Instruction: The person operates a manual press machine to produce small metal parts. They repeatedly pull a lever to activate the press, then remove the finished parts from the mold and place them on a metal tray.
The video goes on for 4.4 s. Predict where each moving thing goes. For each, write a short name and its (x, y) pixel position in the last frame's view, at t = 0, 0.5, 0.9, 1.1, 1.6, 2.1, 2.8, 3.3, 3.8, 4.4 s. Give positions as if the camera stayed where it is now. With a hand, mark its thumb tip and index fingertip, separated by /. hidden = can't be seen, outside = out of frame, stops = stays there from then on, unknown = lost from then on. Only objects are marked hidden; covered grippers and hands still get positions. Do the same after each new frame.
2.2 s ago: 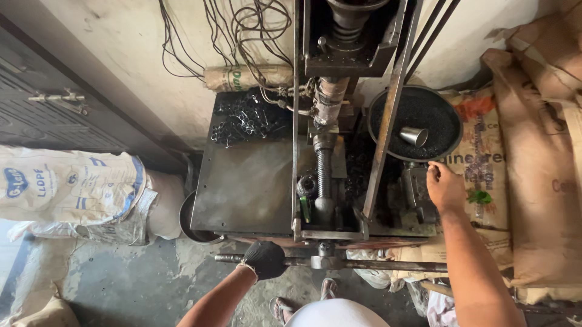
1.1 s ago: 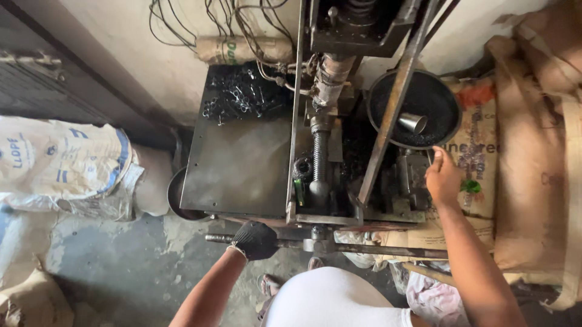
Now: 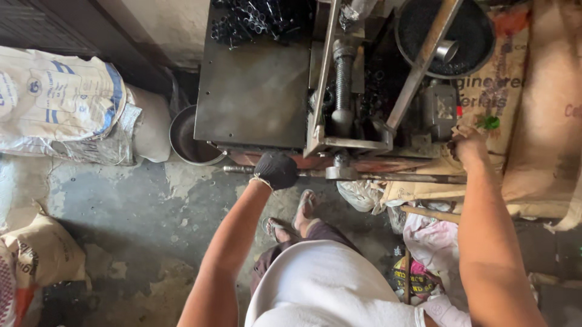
long steel vise handle bar: (343, 174) (335, 172) (341, 176) (341, 180) (341, 176) (347, 172) (374, 179) (363, 177) (361, 184) (325, 136)
left hand: (294, 174)/(290, 172) (252, 168)/(244, 167) (255, 171)/(248, 169) (258, 170)/(250, 169) (255, 171)/(250, 168) (256, 166)/(247, 167) (278, 166)/(278, 164) (242, 129)/(247, 124) (239, 133)/(244, 128) (267, 107)/(270, 101)
right hand: (454, 134)/(453, 124) (457, 132)/(462, 126) (448, 86)/(445, 78) (383, 37)/(381, 32) (433, 2)/(434, 1) (500, 140)/(499, 141) (488, 169)/(475, 172) (266, 168)/(277, 168) (463, 163)/(451, 166) (378, 61)/(380, 61)

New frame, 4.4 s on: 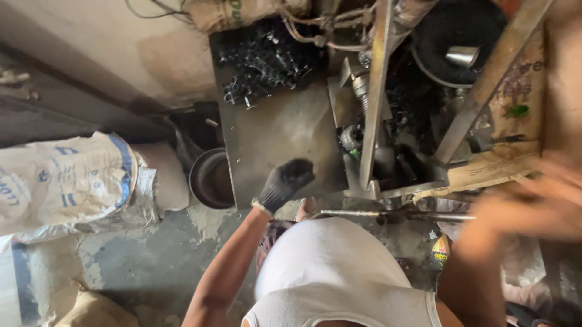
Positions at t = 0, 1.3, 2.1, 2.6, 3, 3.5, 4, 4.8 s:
long steel vise handle bar: (400, 215) (438, 215) stops
metal mold half with guide pins: hidden (336, 80) (281, 163) (299, 140) (305, 149) (281, 158) (268, 167) (273, 169)
metal mold half with round cavities: hidden (346, 75) (290, 160) (309, 137) (314, 154) (298, 150) stops
small black molded part: hidden hidden hidden hidden hidden hidden (280, 152) (304, 79)
left hand: (312, 176)/(311, 166) (345, 88)/(317, 74) (298, 176)/(271, 143) (312, 163)/(288, 114) (313, 170)/(313, 124) (294, 176)/(277, 132) (278, 191)/(256, 145) (276, 193)/(250, 148)
right hand: (472, 159)/(470, 153) (395, 158)/(394, 148) (395, 155)/(395, 147) (395, 153)/(397, 145) (397, 152)/(399, 144) (382, 163)/(383, 158) (275, 163)/(281, 159) (321, 85)/(317, 81)

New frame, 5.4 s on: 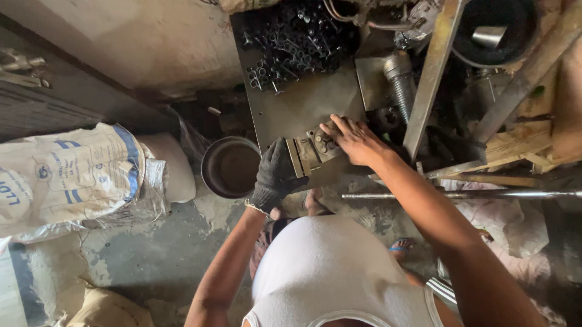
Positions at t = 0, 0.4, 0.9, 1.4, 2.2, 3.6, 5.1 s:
long steel vise handle bar: (464, 194) (464, 194) (464, 194) (464, 194) (464, 194) (493, 190) (455, 197)
metal mold half with guide pins: (303, 154) (297, 150) (315, 151) (347, 90) hidden (386, 56) (386, 56)
metal mold half with round cavities: (327, 143) (328, 144) (333, 154) (362, 92) hidden hidden hidden
left hand: (307, 179)/(288, 141) (303, 175)/(282, 136) (318, 178)/(300, 145) (358, 107)/(339, 93) (365, 58)/(361, 59) (312, 164)/(310, 149) (354, 217)/(347, 201)
right hand: (354, 146)/(323, 124) (340, 162)/(319, 129) (331, 172)/(338, 135) (442, 139)/(455, 125) (444, 137)/(446, 137) (510, 200)/(506, 192) outside

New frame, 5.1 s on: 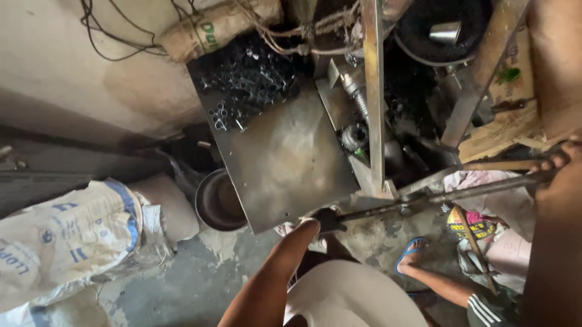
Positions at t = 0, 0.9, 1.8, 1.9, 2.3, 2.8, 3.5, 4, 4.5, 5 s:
long steel vise handle bar: (436, 198) (422, 195) (401, 193) (400, 192) (395, 200) (406, 203) (409, 204) (406, 204) stops
press switch lever: hidden hidden (488, 95) (481, 98) (475, 82) (482, 81) (481, 80) (484, 78) (484, 77) (487, 82)
left hand: (350, 231)/(342, 215) (344, 236)/(336, 236) (352, 225)/(347, 226) (351, 225)/(347, 226) (350, 231)/(346, 231) (361, 240)/(360, 236) (366, 237)/(370, 233) (361, 236)/(368, 232) (359, 234)/(363, 229) (361, 234)/(363, 229)
right hand: outside/(572, 129) (519, 131)/(510, 134) (486, 100)/(483, 89) (481, 98)/(476, 90) (475, 81)/(473, 76) (480, 84)/(477, 73) (479, 83)/(475, 72) (481, 80)/(476, 72) (482, 78)/(479, 70) (485, 81)/(481, 73)

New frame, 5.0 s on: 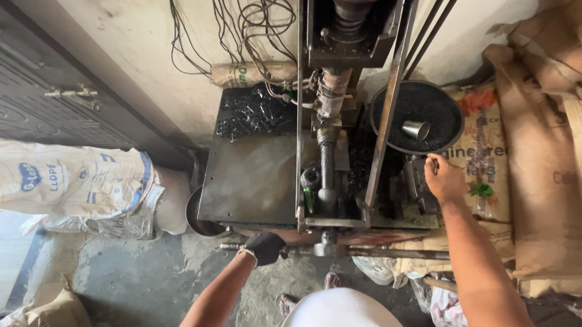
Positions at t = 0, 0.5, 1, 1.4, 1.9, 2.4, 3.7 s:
small steel cup: (416, 130) (416, 130) (416, 130) (416, 130) (416, 130) (416, 130) (418, 108)
long steel vise handle bar: (331, 251) (335, 249) (332, 242) (335, 238) (333, 238) (338, 238) (335, 230)
press switch lever: (432, 163) (433, 157) (438, 150) (444, 189) (441, 192) (446, 185) (450, 186)
left hand: (276, 250)/(283, 250) (274, 249)/(281, 248) (275, 243)/(280, 243) (279, 237)/(284, 236) (276, 234)/(281, 234) (263, 238)/(266, 237) (267, 222)/(272, 218)
right hand: (428, 160)/(430, 155) (434, 153)/(431, 149) (444, 146)/(439, 141) (436, 195)/(441, 193) (434, 198)/(436, 183) (441, 191)/(447, 179) (432, 119)/(435, 115)

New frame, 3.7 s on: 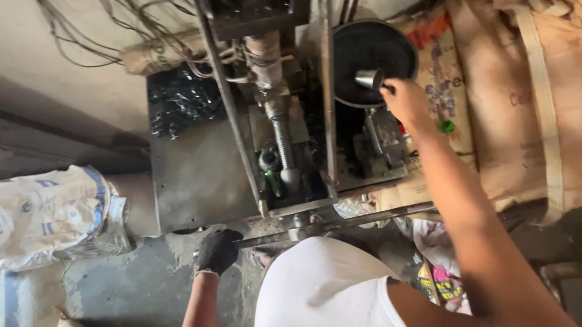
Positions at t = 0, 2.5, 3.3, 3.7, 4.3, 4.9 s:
small steel cup: (368, 79) outside (390, 84) (376, 90) stops
press switch lever: (414, 153) (414, 153) (405, 142) (401, 136) (398, 126) (406, 123)
right hand: (384, 92)/(387, 86) outside (390, 81)/(401, 81) (393, 145)/(400, 139) (395, 127)/(398, 126) (401, 122)/(405, 123)

